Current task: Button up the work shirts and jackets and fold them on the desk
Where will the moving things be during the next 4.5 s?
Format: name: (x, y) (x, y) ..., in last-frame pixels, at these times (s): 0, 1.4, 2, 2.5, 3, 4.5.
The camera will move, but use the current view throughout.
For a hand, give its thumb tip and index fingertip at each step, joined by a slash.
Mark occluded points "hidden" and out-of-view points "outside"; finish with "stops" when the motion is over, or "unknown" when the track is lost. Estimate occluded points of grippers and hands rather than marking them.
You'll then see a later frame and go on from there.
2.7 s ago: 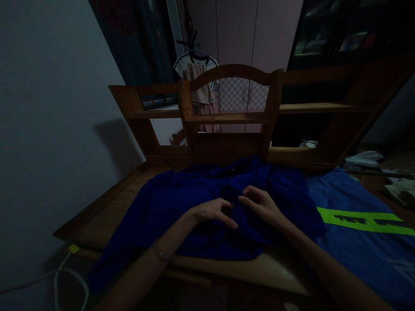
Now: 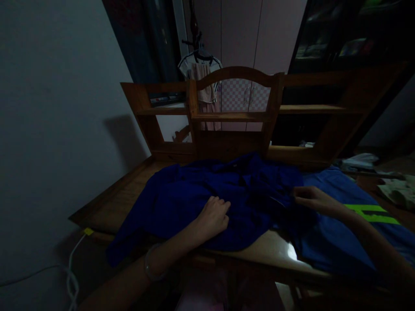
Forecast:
left hand: (225, 216)/(230, 213) (246, 182)/(244, 185) (249, 190)/(244, 191) (249, 192)/(246, 193) (249, 187)/(244, 190) (253, 192)/(254, 193)
right hand: (293, 198)/(298, 202) (256, 197)/(253, 195) (252, 196)/(254, 199) (253, 194)/(255, 197) (254, 193)/(255, 196) (256, 189)/(255, 194)

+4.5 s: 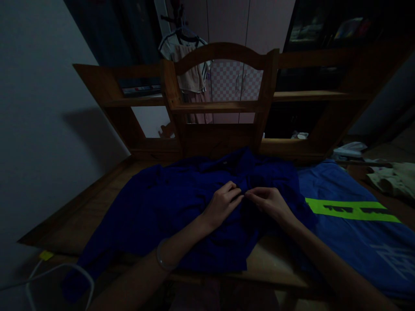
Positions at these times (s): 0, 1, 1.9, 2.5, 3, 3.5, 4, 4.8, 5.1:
dark blue work shirt: (209, 209) (209, 209) (209, 209) (207, 208) (206, 212) (203, 215) (204, 211) stops
left hand: (244, 197)/(245, 198) (239, 195)/(237, 196) (230, 181)/(233, 196) (236, 241)/(227, 243) (229, 217)/(227, 209) (229, 207)/(231, 207) (225, 198)/(232, 195) (227, 201)/(233, 198) (230, 202)/(234, 199)
right hand: (248, 194)/(246, 198) (258, 186)/(253, 191) (258, 190)/(257, 186) (296, 192)/(293, 185) (301, 264)/(281, 223) (251, 219)/(241, 212) (237, 195)/(233, 194) (237, 198)/(234, 195) (238, 200)/(239, 196)

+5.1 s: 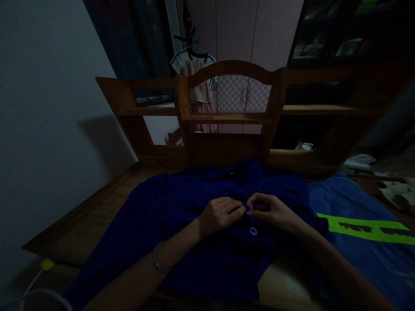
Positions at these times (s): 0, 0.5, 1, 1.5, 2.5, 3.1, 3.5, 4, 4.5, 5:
left hand: (240, 215)/(244, 212) (245, 211)/(247, 213) (238, 198)/(240, 192) (242, 203)/(240, 182) (239, 210)/(241, 201) (238, 205)/(240, 207) (238, 210)/(239, 208) (238, 210)/(237, 207) (240, 208)/(240, 199) (222, 198)/(214, 184)
right hand: (250, 214)/(249, 209) (248, 210)/(248, 210) (255, 209)/(250, 203) (250, 213)/(242, 206) (247, 214)/(244, 209) (247, 213)/(244, 207) (245, 214)/(242, 210) (246, 214)/(240, 209) (246, 213)/(241, 210) (284, 186)/(279, 181)

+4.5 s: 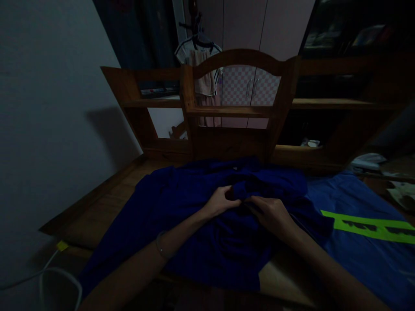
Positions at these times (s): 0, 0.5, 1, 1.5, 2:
dark blue work shirt: (219, 218) (217, 221) (222, 236) (223, 226) (222, 225)
left hand: (244, 202)/(244, 194) (225, 192)/(217, 178) (232, 185)/(232, 170) (232, 169)/(237, 167) (267, 177)/(273, 153)
right hand: (249, 207)/(245, 204) (290, 181)/(285, 177) (355, 196)/(342, 182) (311, 204)/(305, 179) (357, 169)/(349, 170)

